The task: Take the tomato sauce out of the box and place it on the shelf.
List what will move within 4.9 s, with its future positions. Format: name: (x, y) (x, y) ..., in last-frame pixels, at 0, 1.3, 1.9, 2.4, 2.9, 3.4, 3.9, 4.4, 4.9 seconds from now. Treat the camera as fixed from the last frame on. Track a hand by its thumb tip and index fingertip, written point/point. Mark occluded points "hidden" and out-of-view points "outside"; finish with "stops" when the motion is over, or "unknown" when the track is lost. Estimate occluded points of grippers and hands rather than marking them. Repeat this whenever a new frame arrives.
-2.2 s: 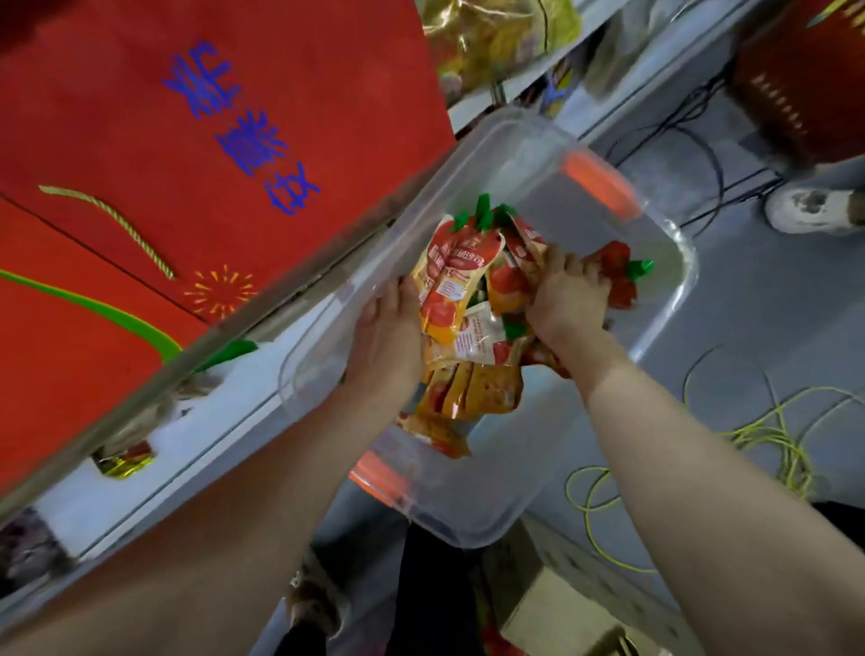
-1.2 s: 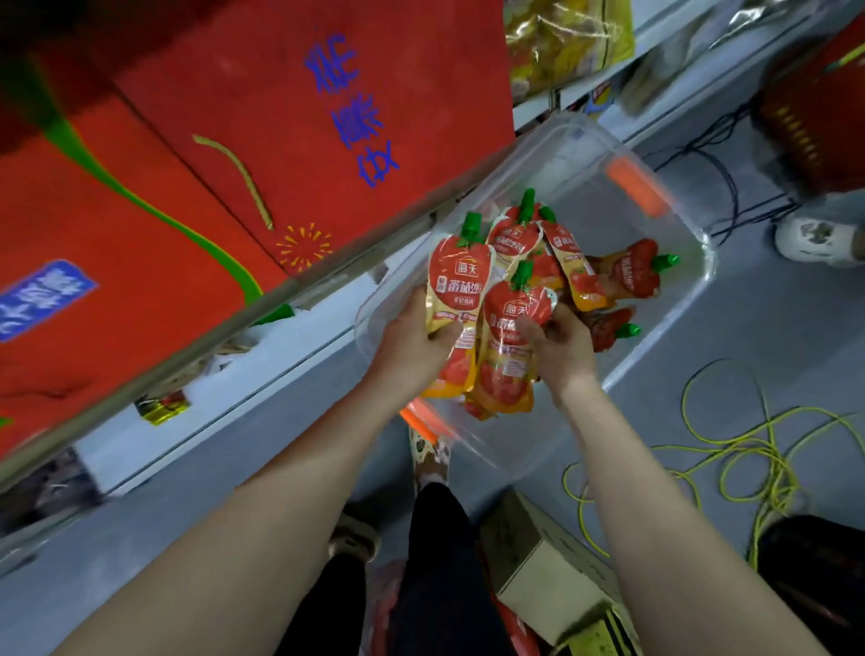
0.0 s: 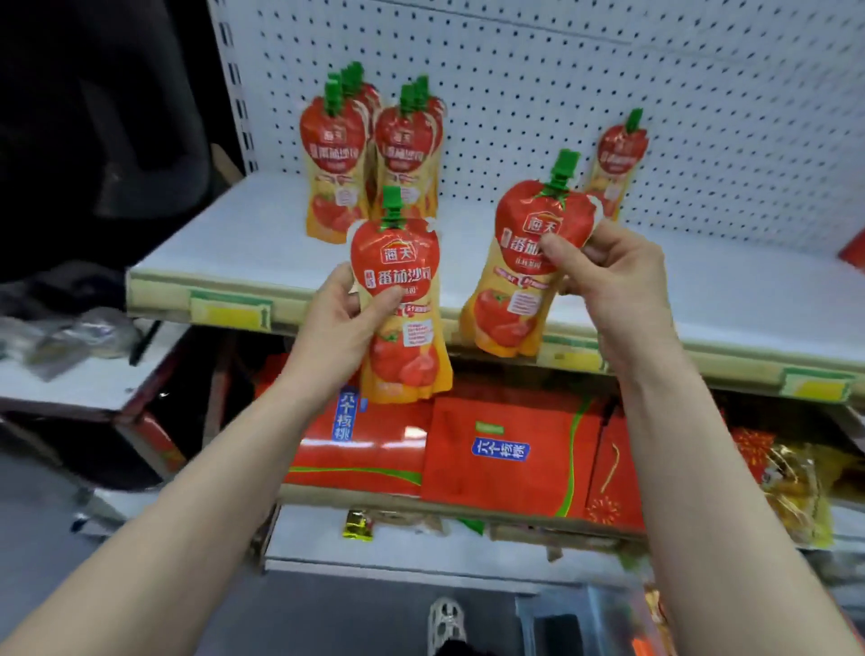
red tomato sauce pouch with green cap: (400, 306) (423, 198) (521, 173) (484, 154) (475, 152) (475, 145) stops
red tomato sauce pouch with green cap: (527, 268) (397, 173) stops
left hand: (401, 292)/(395, 273) (422, 184)/(419, 169) (507, 215)/(490, 193) (477, 196)/(466, 175) (469, 199)/(452, 172) (491, 193)/(480, 172) (643, 343)/(659, 329) (735, 606)/(736, 587) (711, 631)/(709, 594)
right hand: (544, 241)/(549, 236) (446, 159)/(442, 160) (538, 142)/(538, 136) (499, 127)/(500, 128) (494, 121)/(491, 134) (530, 133)/(532, 125) (756, 395)/(746, 381) outside (737, 645)/(762, 642)

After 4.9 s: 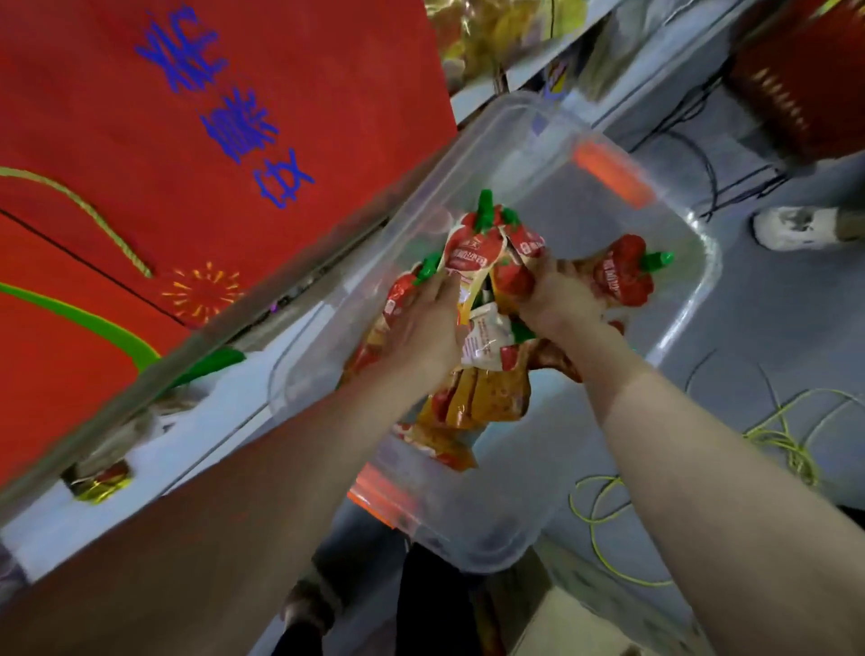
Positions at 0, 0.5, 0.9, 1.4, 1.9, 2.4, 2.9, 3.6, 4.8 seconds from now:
red tomato sauce pouch with green cap: hidden (501, 307) (516, 324) (419, 446) hidden hidden hidden hidden hidden
red tomato sauce pouch with green cap: hidden (450, 331) (451, 346) outside hidden hidden hidden hidden hidden
left hand: (463, 321)/(449, 266) (463, 395)/(421, 304) (465, 360)/(430, 324) (204, 511)/(225, 453) unknown
right hand: (509, 294)/(542, 255) (494, 312)/(529, 265) (493, 321)/(519, 296) (387, 431)/(393, 390) unknown

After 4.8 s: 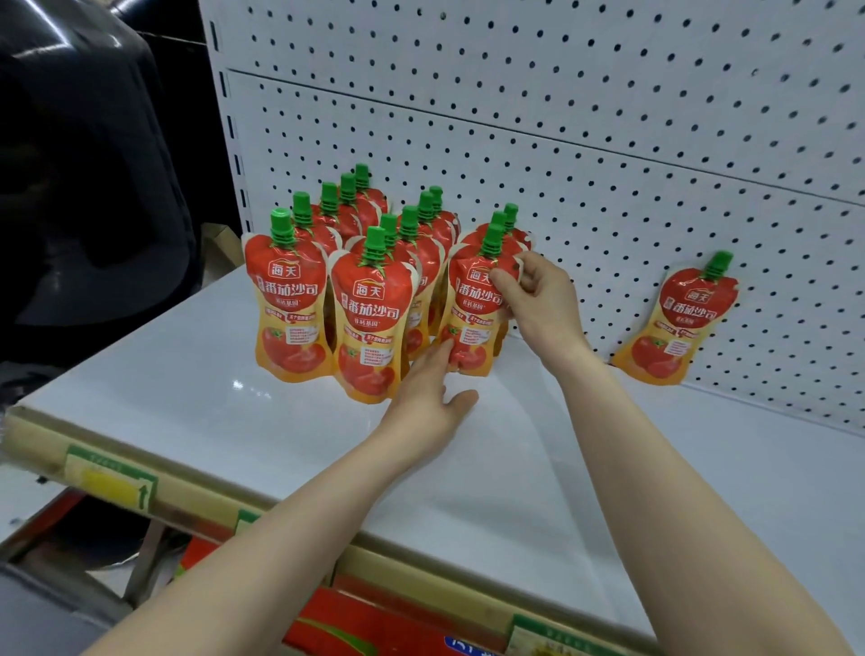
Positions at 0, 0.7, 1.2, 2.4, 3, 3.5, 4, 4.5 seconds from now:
red tomato sauce pouch with green cap: (476, 307) (488, 275) stops
left hand: (476, 386)/(451, 332) (481, 448)/(492, 405) outside outside outside outside outside outside
right hand: (496, 267)/(492, 262) (593, 416)/(591, 394) outside outside outside outside outside outside

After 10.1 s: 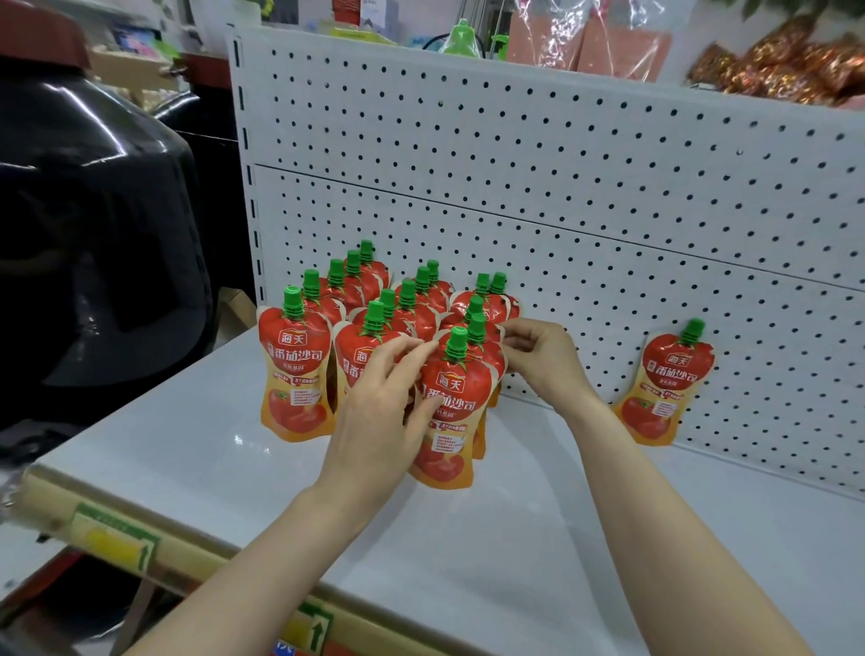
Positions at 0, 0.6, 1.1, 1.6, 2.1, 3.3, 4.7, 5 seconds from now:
red tomato sauce pouch with green cap: (480, 341) (473, 327) (513, 340) (604, 445) (547, 392) (578, 384) (504, 364) (499, 348)
left hand: (435, 393)/(430, 335) (436, 380)/(428, 335) (429, 388)/(426, 337) (590, 530)/(570, 469) (539, 457)/(544, 423) (529, 460)/(521, 447) (450, 362)/(457, 318) (457, 359)/(457, 315)
right hand: (486, 345)/(483, 335) (479, 270)/(480, 267) (528, 288)/(537, 283) (650, 337)/(645, 321) (586, 402)/(587, 418) (610, 355)/(599, 364) (499, 355)/(492, 352) (494, 345)/(489, 339)

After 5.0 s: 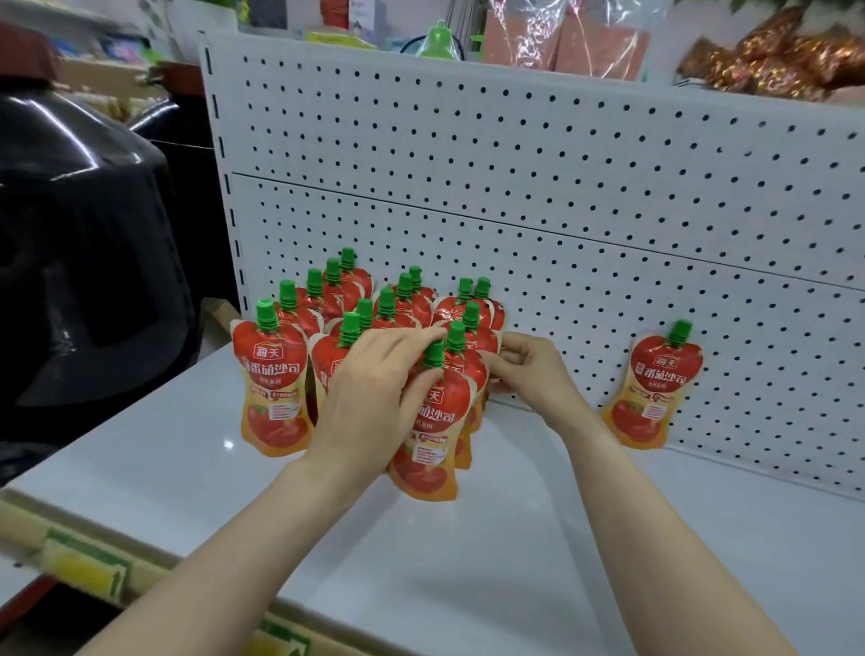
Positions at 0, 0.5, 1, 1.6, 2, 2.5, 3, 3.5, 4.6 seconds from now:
red tomato sauce pouch with green cap: (454, 311) hidden hidden (492, 327) (494, 336) (493, 339) (495, 343) (623, 369) (575, 357)
red tomato sauce pouch with green cap: (477, 357) (466, 332) stops
red tomato sauce pouch with green cap: (431, 427) (431, 424) (430, 422) (429, 425) (430, 427) (434, 431) (437, 432) (444, 457) (444, 457)
left hand: (435, 369)/(434, 324) (442, 366)/(440, 329) (444, 372)/(440, 326) (445, 376)/(441, 326) (444, 379)/(439, 324) (443, 382)/(439, 326) (444, 384)/(440, 323) (500, 442)/(502, 413) (465, 398)/(470, 378)
right hand: (477, 351)/(473, 345) (483, 271)/(474, 274) (443, 313)/(468, 296) (463, 342)/(480, 289) (478, 356)/(495, 300) (476, 336)/(490, 316) (508, 328)/(510, 339) (687, 339)/(683, 346) (603, 310)/(601, 332)

